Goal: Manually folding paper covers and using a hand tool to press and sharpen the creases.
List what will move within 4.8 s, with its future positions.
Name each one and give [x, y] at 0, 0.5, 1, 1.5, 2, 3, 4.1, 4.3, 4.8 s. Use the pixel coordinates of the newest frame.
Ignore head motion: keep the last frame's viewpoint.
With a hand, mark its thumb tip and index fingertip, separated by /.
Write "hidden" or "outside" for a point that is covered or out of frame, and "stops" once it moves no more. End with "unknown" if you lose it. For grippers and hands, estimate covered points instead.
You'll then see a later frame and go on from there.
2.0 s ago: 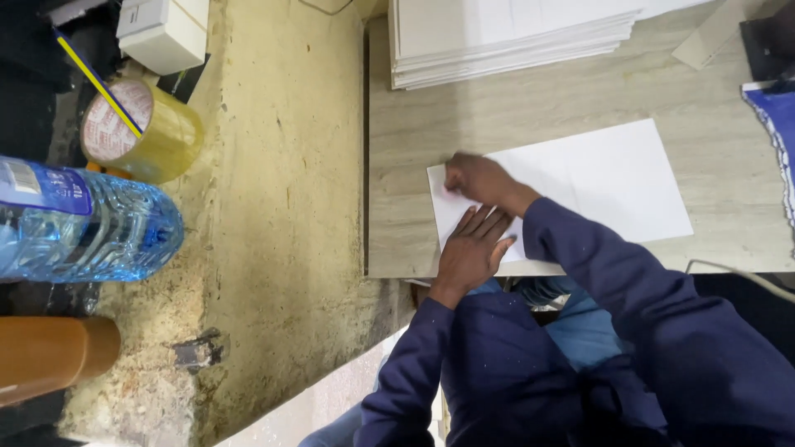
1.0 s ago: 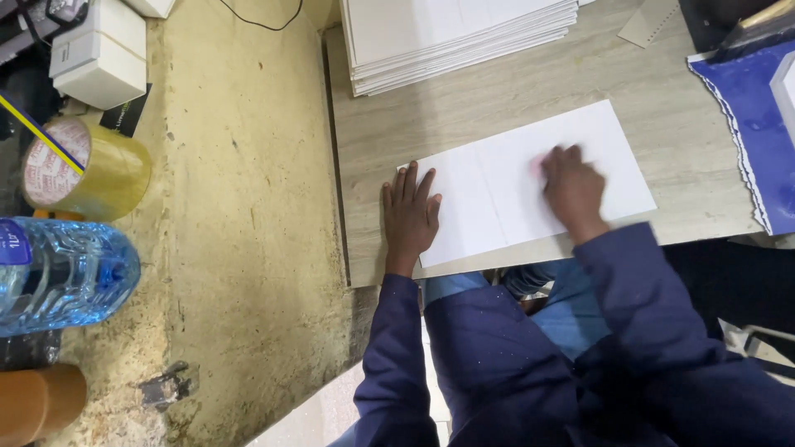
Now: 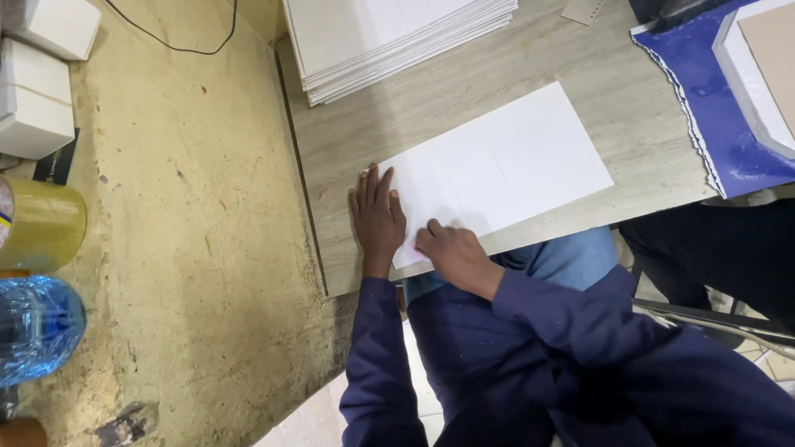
small pink and white sock: [419, 247] [517, 147] [491, 162] [451, 194] [463, 214] [544, 86] [417, 224] [407, 214] [338, 224]
white paper cover with cardboard panels: [487, 175] [480, 180] [480, 180] [482, 174] [481, 174] [480, 184] [483, 182] [482, 183] [496, 191]
left hand: [395, 193]/[391, 170] [395, 194]/[392, 171] [395, 195]/[390, 174] [395, 194]/[390, 172] [396, 194]/[389, 171] [395, 194]/[390, 173] [430, 228]/[421, 202] [416, 211]/[405, 190] [323, 210]/[320, 204]
right hand: [425, 247]/[422, 240] [524, 154]/[531, 145] [496, 157]/[494, 154] [462, 194]/[458, 197] [471, 213]/[466, 215] [546, 78]/[561, 83] [430, 222]/[432, 225] [416, 220]/[407, 197] [451, 252]/[436, 238]

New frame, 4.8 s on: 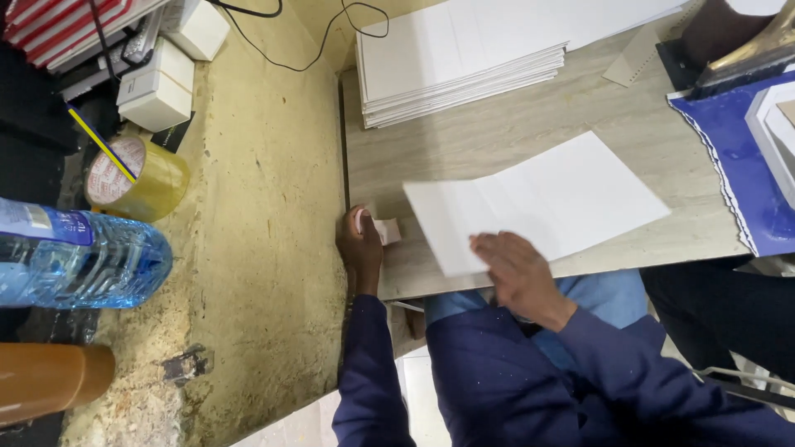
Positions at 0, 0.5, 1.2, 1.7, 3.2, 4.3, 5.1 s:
small pink and white sock: [378, 228] [393, 225] stops
white paper cover with cardboard panels: [537, 209] [504, 118] [472, 32] [470, 37] [456, 47] stops
left hand: [367, 213]/[364, 208] [380, 211]/[380, 204] [381, 207]/[382, 204] [382, 210]/[381, 206] stops

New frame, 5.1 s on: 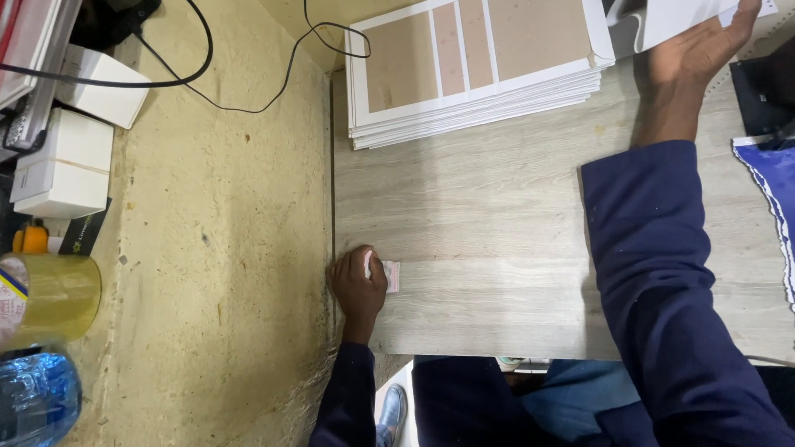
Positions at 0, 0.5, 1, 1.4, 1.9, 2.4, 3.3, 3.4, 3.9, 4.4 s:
small pink and white sock: [386, 273] [384, 274] [386, 271] [411, 251] hidden hidden [493, 161] stops
white paper cover with cardboard panels: hidden [690, 23] [697, 45] [608, 154] [421, 300] [379, 294] [451, 318] [457, 322] [484, 312] [476, 283]
left hand: [371, 257]/[373, 251] [369, 259]/[370, 253] [366, 261]/[368, 256] [441, 286]/[458, 275] [360, 354]/[379, 336] [346, 375]/[363, 350] [399, 361]/[389, 347] [380, 367]/[375, 367] [352, 301]/[351, 280] [375, 252]/[374, 243]

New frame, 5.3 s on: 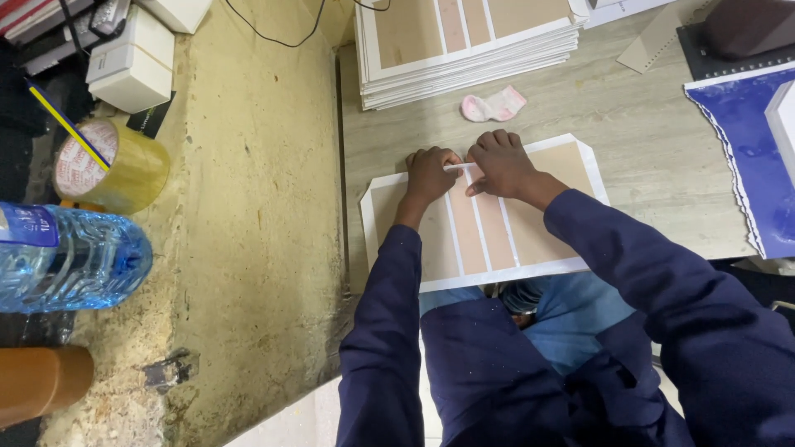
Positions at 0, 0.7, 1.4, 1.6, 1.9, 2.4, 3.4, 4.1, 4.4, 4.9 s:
small pink and white sock: [493, 107] [493, 107] [493, 107] [493, 107] [493, 107] [493, 107] [493, 107] [480, 108] [461, 166] [478, 156]
left hand: [459, 171]/[457, 165] [462, 197]/[461, 170] [465, 193]/[468, 181] [461, 196]/[461, 174] [454, 193]/[441, 177] [434, 194]/[434, 178] [411, 193]/[410, 180] stops
right hand: [468, 190]/[474, 160] [470, 191]/[474, 183] [472, 189]/[474, 177] [478, 187]/[478, 180] [470, 188]/[474, 174] [471, 185]/[491, 177] [505, 178]/[526, 145] [497, 120]/[491, 107] [470, 168]/[472, 155] [487, 162]/[489, 157]

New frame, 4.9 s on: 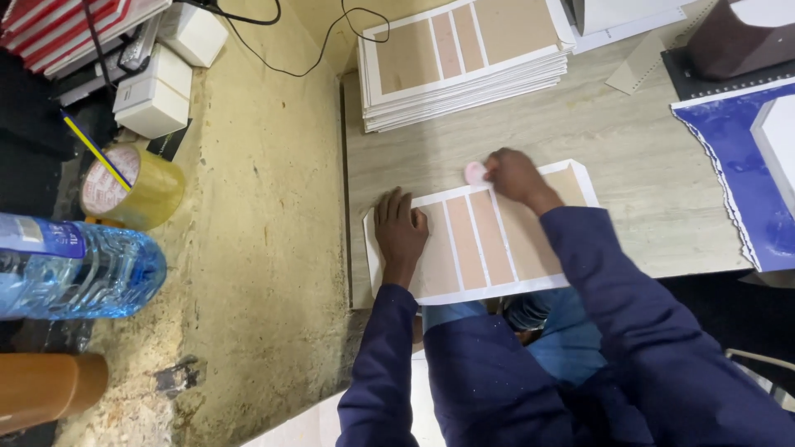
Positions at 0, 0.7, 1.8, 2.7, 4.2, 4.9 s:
small pink and white sock: [477, 174] [389, 207] [491, 124] stops
white paper cover with cardboard panels: [479, 238] [484, 237] [464, 282] [493, 246] [482, 225] [485, 238]
left hand: [415, 210]/[411, 198] [421, 214]/[421, 229] [417, 300]/[411, 297] [477, 317]/[459, 296] [453, 185]/[454, 181] [467, 208]/[467, 185]
right hand: [486, 179]/[488, 174] [400, 202]/[400, 198] [480, 210]/[481, 202] [448, 185]/[450, 169] [464, 200]/[469, 171] [473, 202]/[474, 199]

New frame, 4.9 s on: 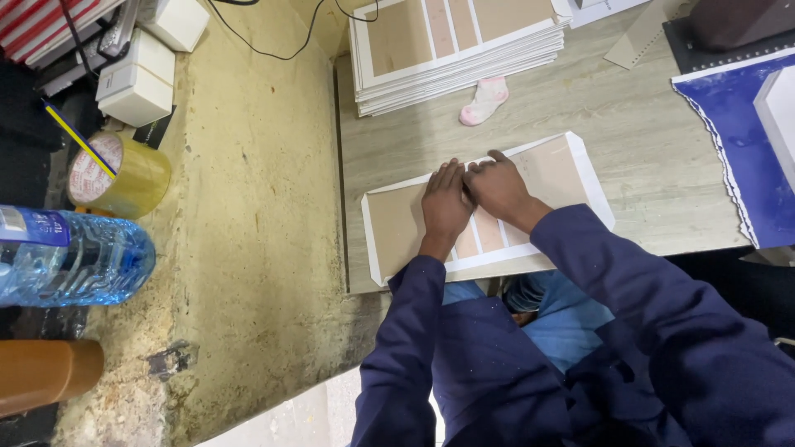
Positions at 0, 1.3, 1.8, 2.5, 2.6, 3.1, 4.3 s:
small pink and white sock: [484, 102] [484, 102] [484, 102] [484, 102] [484, 102] [458, 160] [433, 176]
left hand: [464, 189]/[463, 166] [447, 188]/[439, 166] [439, 194]/[437, 186] [419, 202]/[411, 193] [417, 201]/[410, 192] [415, 197]/[407, 186] [408, 198]/[407, 191]
right hand: [470, 183]/[470, 180] [484, 181]/[503, 173] [503, 168]/[519, 153] [523, 165]/[539, 152] [523, 167]/[539, 162] [466, 170]/[468, 167] [441, 181]/[438, 175]

